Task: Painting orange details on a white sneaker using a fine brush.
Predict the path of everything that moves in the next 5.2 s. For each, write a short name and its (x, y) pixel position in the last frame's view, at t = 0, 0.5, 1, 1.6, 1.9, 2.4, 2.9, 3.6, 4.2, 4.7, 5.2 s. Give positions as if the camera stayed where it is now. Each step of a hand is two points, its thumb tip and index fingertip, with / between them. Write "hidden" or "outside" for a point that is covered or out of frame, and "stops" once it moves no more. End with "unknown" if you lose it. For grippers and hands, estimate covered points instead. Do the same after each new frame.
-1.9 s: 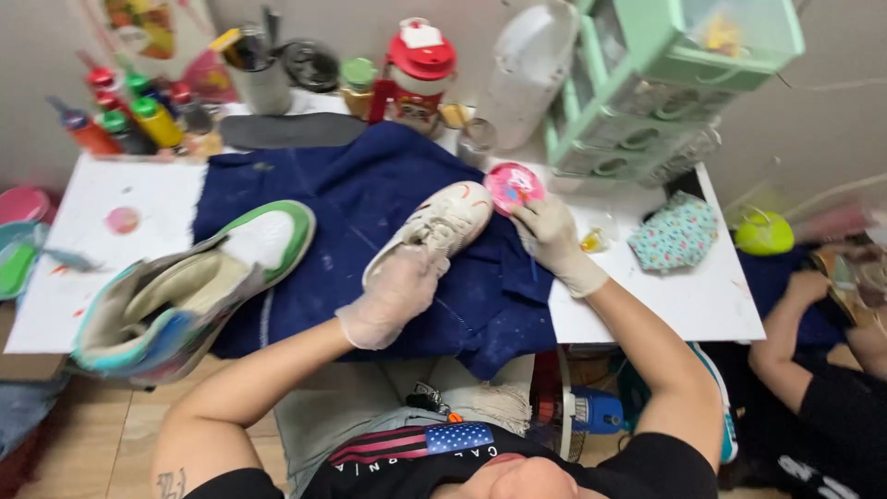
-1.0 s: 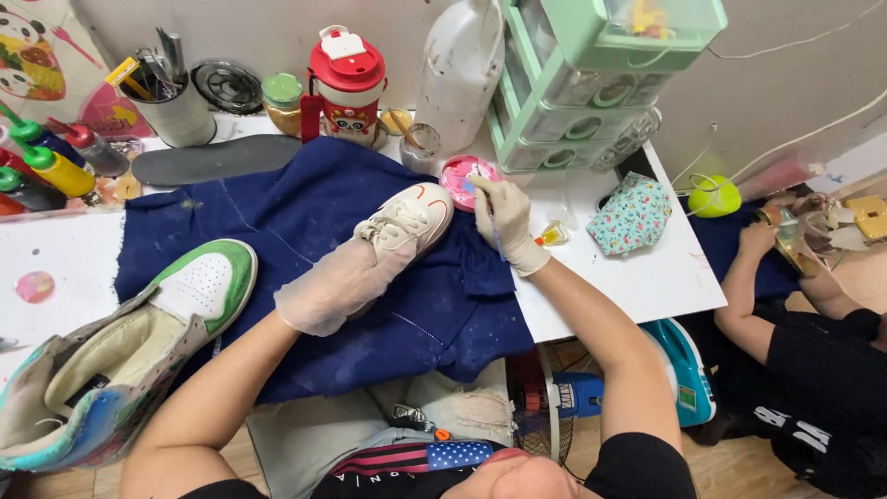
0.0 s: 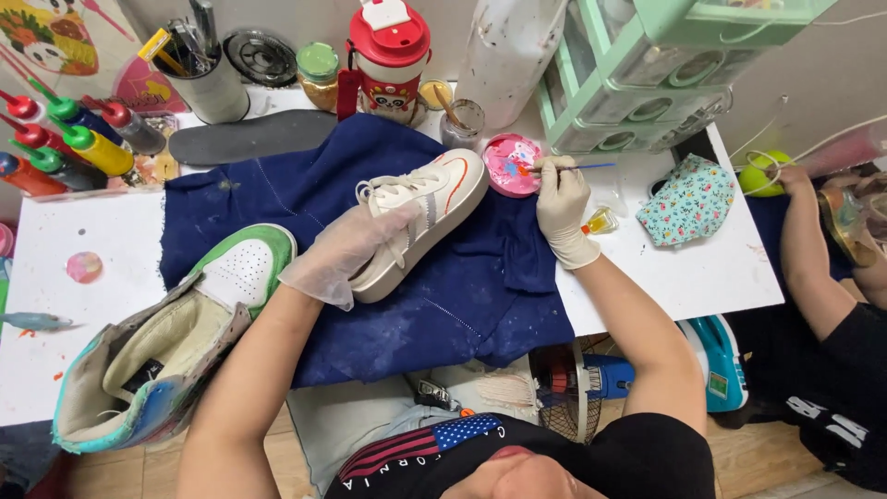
white sneaker with orange details: (419, 216) (415, 215) (409, 217) (425, 228) (426, 234) (427, 237) (413, 238) stops
fine blue paintbrush: (571, 168) (556, 170) (555, 172) (564, 176) (561, 174) (563, 174) (588, 175) (493, 252) (487, 281) stops
left hand: (431, 214)/(415, 212) (412, 195)/(397, 209) (422, 209)/(421, 206) (420, 274)/(403, 263) (422, 277)/(404, 272) (426, 279)/(410, 276) (414, 278)/(393, 265) (407, 271)/(388, 272) (417, 283)/(392, 291) stops
right hand: (549, 160)/(539, 171) (544, 161)/(536, 172) (542, 163)/(534, 173) (551, 163)/(538, 167) (548, 164)/(536, 173) (551, 165)/(538, 174) (578, 163)/(552, 160) (434, 248)/(424, 243) (446, 278)/(426, 269) (443, 276)/(424, 269) (440, 275)/(423, 268)

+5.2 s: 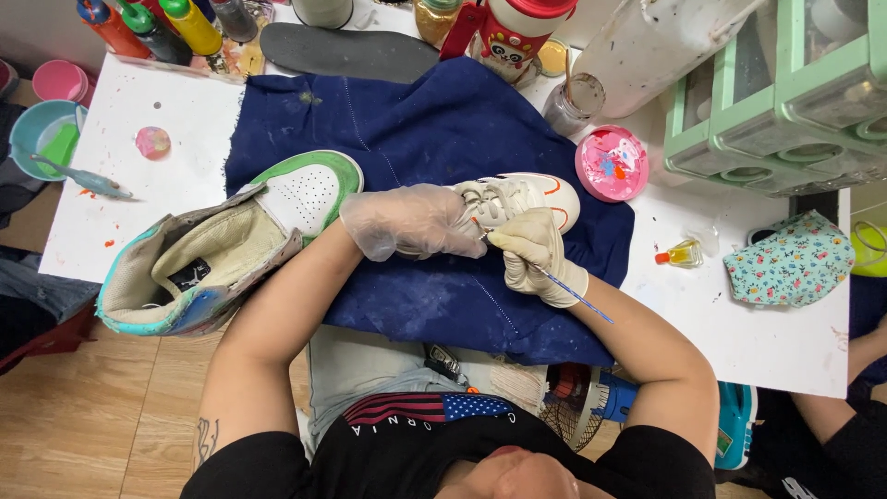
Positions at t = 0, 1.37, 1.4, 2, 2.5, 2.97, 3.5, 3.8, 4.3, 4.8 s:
fine blue paintbrush: (553, 277) (556, 279) (554, 278) (557, 276) (683, 217) (686, 182) (673, 178) (696, 196) (565, 297) (551, 290)
left hand: (484, 261)/(455, 255) (477, 256)/(455, 252) (477, 256)/(455, 253) (477, 253)/(457, 249) (488, 252)/(458, 241) (518, 226)/(465, 216) (526, 204)/(472, 221) (509, 168)/(472, 221) (496, 181)/(458, 217) (497, 183)/(463, 221)
right hand: (508, 254)/(490, 241) (511, 252)/(495, 246) (510, 251)/(493, 246) (513, 249)/(493, 247) (663, 191)/(645, 180) (662, 169)/(650, 176) (654, 166)/(640, 173) (675, 172)/(656, 172) (522, 266)/(505, 253) (514, 261)/(497, 248)

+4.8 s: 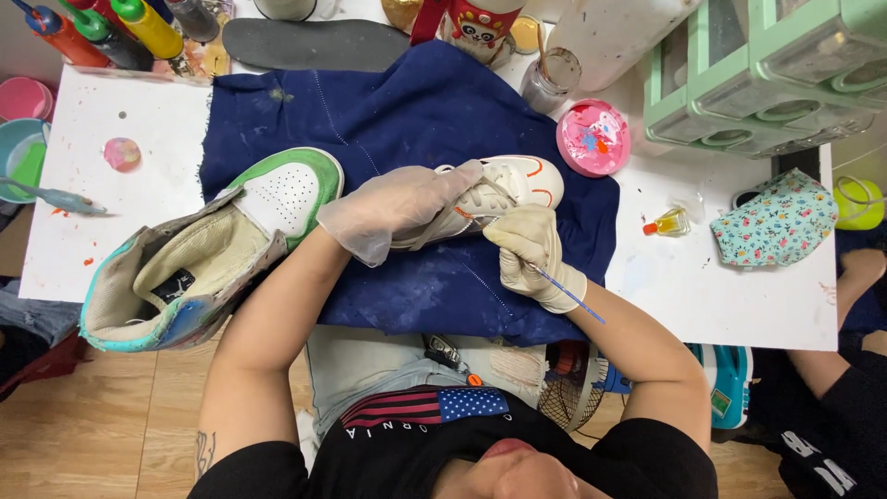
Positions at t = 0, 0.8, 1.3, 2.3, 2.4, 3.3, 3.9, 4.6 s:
fine blue paintbrush: (541, 273) (533, 272) (534, 276) (533, 279) (532, 278) (541, 273) (554, 238) (567, 225)
right hand: (502, 248)/(484, 235) (494, 242)/(479, 234) (495, 247)/(483, 237) (493, 249)/(478, 236) (492, 248)/(479, 236) (504, 242)/(486, 235) (527, 226)/(508, 221) (512, 213)/(511, 215)

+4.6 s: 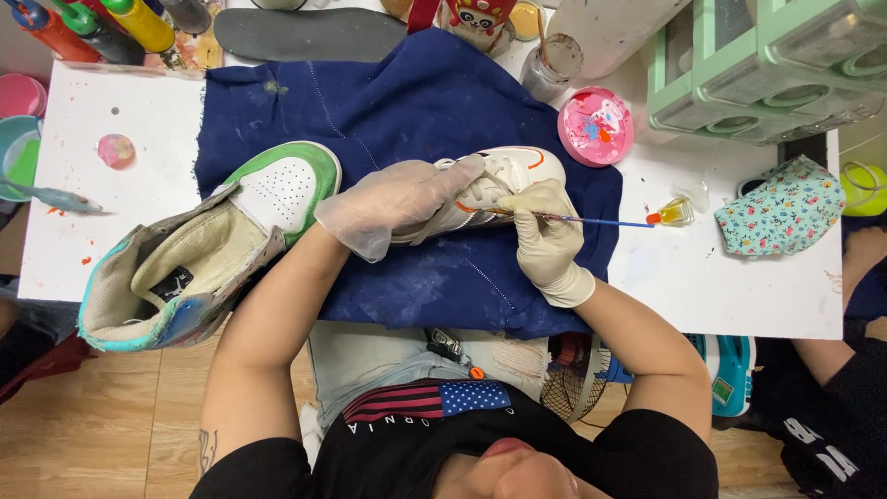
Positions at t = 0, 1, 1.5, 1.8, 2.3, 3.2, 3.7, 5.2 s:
fine blue paintbrush: (568, 218) (665, 227) (662, 146) (660, 146) (675, 166) (562, 242) (564, 241) (572, 237)
right hand: (512, 207)/(511, 209) (616, 173)/(593, 185) (642, 128)/(641, 141) (634, 130)/(636, 143) (650, 134)/(639, 150) (510, 226)/(501, 217) (515, 223)/(505, 216) (521, 213)/(511, 215)

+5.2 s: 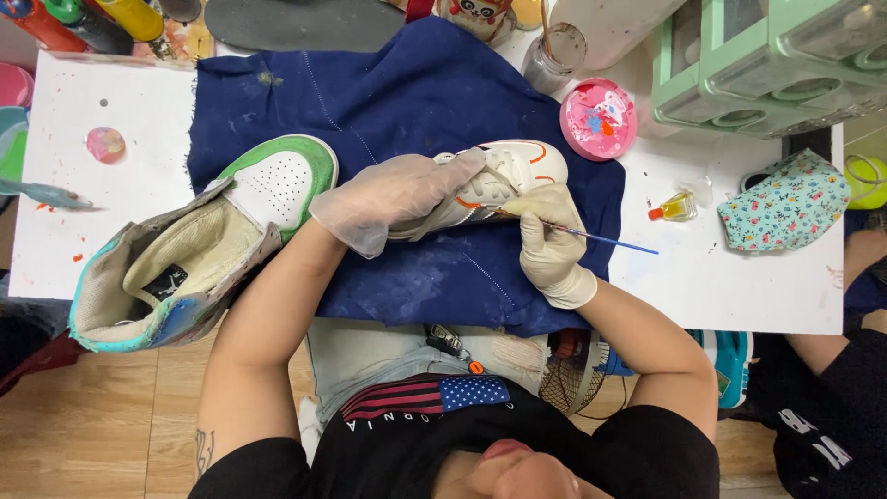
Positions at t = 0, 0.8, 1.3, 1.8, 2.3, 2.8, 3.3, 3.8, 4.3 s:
fine blue paintbrush: (575, 233) (577, 231) (582, 234) (585, 236) (634, 243) (678, 166) (677, 150) (683, 144) (662, 132)
left hand: (479, 155)/(449, 205) (480, 158)/(445, 211) (481, 154)/(447, 212) (476, 155)/(444, 203) (484, 152)/(441, 192) (492, 184)/(462, 174) (455, 210)/(466, 190) (508, 188)/(445, 206) (508, 176)/(453, 198)
right hand: (523, 207)/(513, 210) (524, 206)/(516, 210) (532, 205)/(521, 209) (534, 206)/(523, 210) (586, 205)/(562, 195) (642, 127)/(647, 125) (646, 116)/(648, 115) (646, 114)/(646, 120) (633, 117)/(635, 132)

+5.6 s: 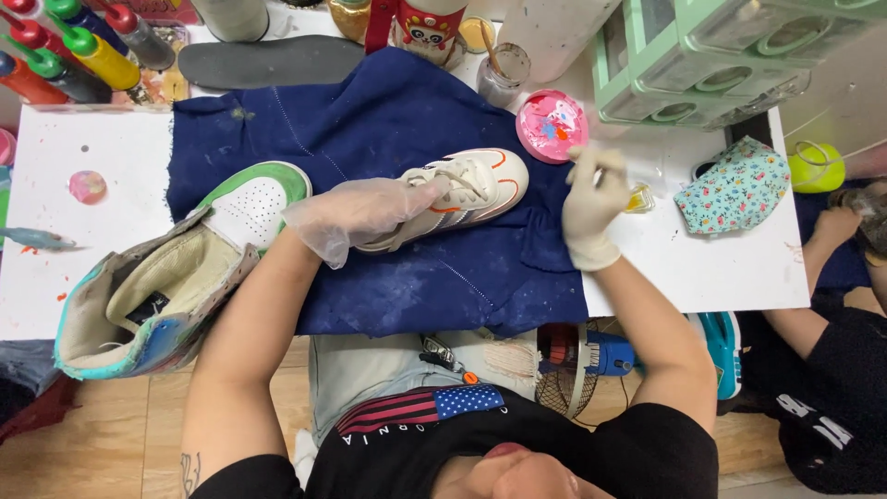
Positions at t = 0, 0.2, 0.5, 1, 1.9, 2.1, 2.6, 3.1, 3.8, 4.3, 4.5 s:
fine blue paintbrush: (600, 173) (558, 258) (535, 271) (527, 262) (535, 263) (527, 259) (537, 259) (534, 256) (539, 257) stops
left hand: (451, 169)/(415, 202) (451, 167)/(422, 202) (447, 182)/(417, 218) (456, 191)/(418, 208) (461, 186)/(427, 208) (456, 174)/(430, 208) (465, 185)/(430, 208) (455, 196)/(421, 214) (450, 175)/(421, 209) stops
right hand: (587, 143)/(577, 163) (506, 235)/(494, 227) (485, 243)/(482, 229) (480, 233)/(479, 221) (488, 231)/(482, 220) (483, 228)/(478, 218) (488, 224)/(487, 217) (490, 218)/(491, 216) (496, 221)/(491, 220) (499, 215)/(500, 216) (494, 219)/(494, 221)

